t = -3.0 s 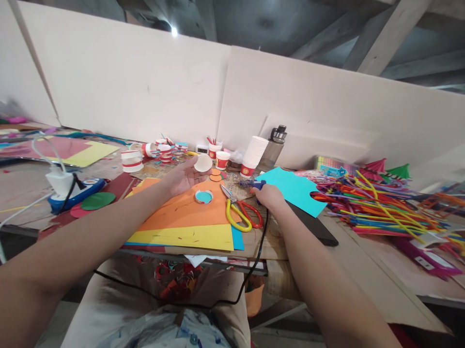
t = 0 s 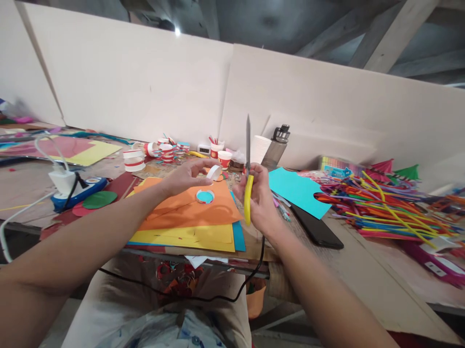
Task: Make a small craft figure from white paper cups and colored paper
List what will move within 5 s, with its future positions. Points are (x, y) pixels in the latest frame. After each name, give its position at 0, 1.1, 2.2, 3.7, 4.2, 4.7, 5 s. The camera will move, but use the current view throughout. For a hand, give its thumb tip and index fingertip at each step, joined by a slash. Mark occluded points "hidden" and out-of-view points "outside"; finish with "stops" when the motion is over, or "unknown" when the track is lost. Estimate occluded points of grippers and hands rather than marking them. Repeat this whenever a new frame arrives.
white paper cup base: (214, 173) (202, 165) stops
scissors with yellow and red handles: (248, 176) (234, 194) stops
left hand: (214, 183)/(222, 166) (201, 173)/(212, 157) stops
right hand: (233, 184)/(243, 169) (222, 198)/(228, 206) (223, 198)/(226, 207) (219, 200)/(229, 207) (219, 200)/(226, 207) (220, 198)/(227, 209) (220, 198)/(231, 211)

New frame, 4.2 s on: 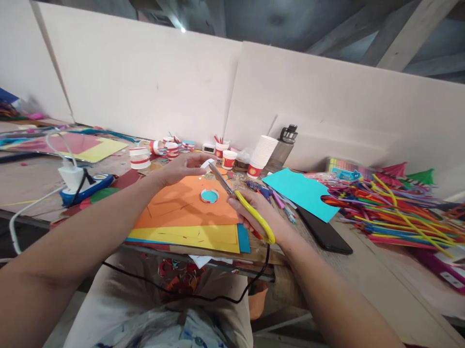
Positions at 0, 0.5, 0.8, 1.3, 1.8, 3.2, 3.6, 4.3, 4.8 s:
left hand: (210, 172)/(220, 160) (209, 172)/(219, 160) (210, 173)/(219, 159) (209, 174)/(219, 159) (208, 174)/(216, 160) (203, 154)/(213, 167) (203, 155)/(211, 169) (202, 156)/(210, 169) (205, 158)/(213, 172)
right hand: (225, 200)/(231, 207) (226, 199)/(232, 209) (226, 198)/(236, 211) (226, 198)/(236, 210) (223, 202)/(236, 210) (247, 196)/(237, 186) (244, 197)/(235, 185) (239, 199)/(231, 192) (242, 199)/(232, 189)

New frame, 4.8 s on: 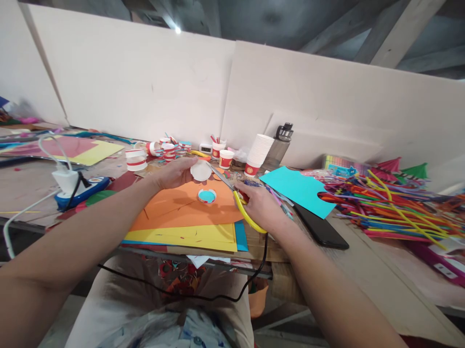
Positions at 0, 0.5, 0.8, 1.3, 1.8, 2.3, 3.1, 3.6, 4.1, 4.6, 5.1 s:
right hand: (239, 198)/(229, 189) (235, 199)/(231, 200) (234, 198)/(231, 199) (237, 195)/(231, 184) (238, 196)/(233, 188) (239, 197)/(231, 185) (239, 197)/(229, 185) (238, 198)/(229, 192) (242, 198)/(231, 182) stops

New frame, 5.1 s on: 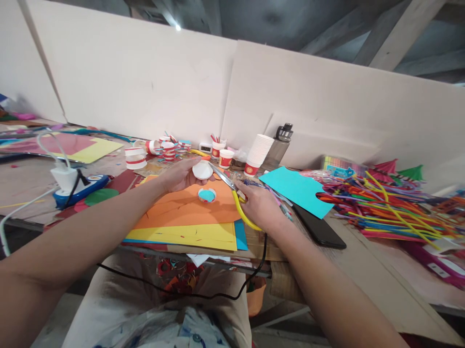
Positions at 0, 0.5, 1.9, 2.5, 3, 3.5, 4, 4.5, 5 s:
scissors with yellow and red handles: (235, 192) (235, 193) (238, 189) (236, 192) (236, 192) (236, 192) (245, 186) (239, 189) (238, 193)
left hand: (204, 156)/(211, 171) (203, 157)/(207, 171) (199, 155)/(211, 165) (201, 157)/(207, 170) (201, 157)/(207, 171) (201, 159)/(207, 171) (205, 165)/(214, 163) (208, 167)/(215, 160) (207, 168)/(214, 157)
right hand: (243, 197)/(232, 181) (241, 198)/(232, 182) (245, 194)/(237, 177) (245, 195)/(235, 179) (244, 197)/(234, 180) (240, 196)/(233, 180) (237, 189)/(236, 192) (230, 194)/(231, 198) (230, 197)/(230, 203)

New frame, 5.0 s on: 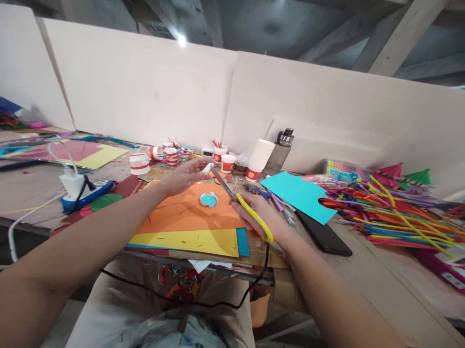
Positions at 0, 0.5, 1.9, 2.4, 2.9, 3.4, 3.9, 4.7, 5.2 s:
left hand: (209, 174)/(216, 163) (208, 174)/(217, 164) (206, 171)/(215, 163) (202, 162)/(213, 171) (203, 163)/(212, 176) (204, 162)/(211, 177) (203, 162)/(209, 175) (203, 163)/(211, 175) (205, 165)/(213, 166)
right hand: (231, 203)/(231, 208) (232, 203)/(231, 208) (231, 205)/(232, 208) (248, 197)/(240, 184) (248, 200)/(239, 186) (248, 200)/(239, 185) (247, 199)/(238, 186) (248, 199)/(239, 186) (251, 204)/(253, 203)

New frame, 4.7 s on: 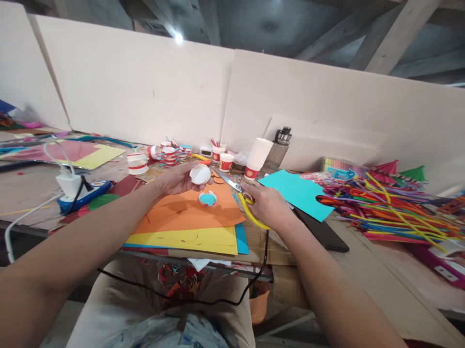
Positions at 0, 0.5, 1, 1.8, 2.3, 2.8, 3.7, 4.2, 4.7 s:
white paper cup base: (200, 174) (204, 173) (193, 173) (199, 176) (197, 186) stops
scissors with yellow and red handles: (240, 194) (244, 200) (243, 201) (248, 209) stops
left hand: (201, 162)/(209, 173) (203, 164)/(211, 165) (195, 168)/(199, 166) (203, 175)/(203, 169) (201, 180)/(203, 180) (196, 180)/(200, 176) (198, 167)/(203, 167) (195, 169)/(201, 168) (196, 170)/(202, 168)
right hand: (246, 197)/(237, 184) (249, 202)/(251, 201) (242, 198)/(245, 195) (217, 183)/(216, 180) (228, 180)/(228, 182) (229, 181)/(229, 183) (234, 179)/(231, 182) (226, 143)/(224, 147) (233, 157)/(230, 160)

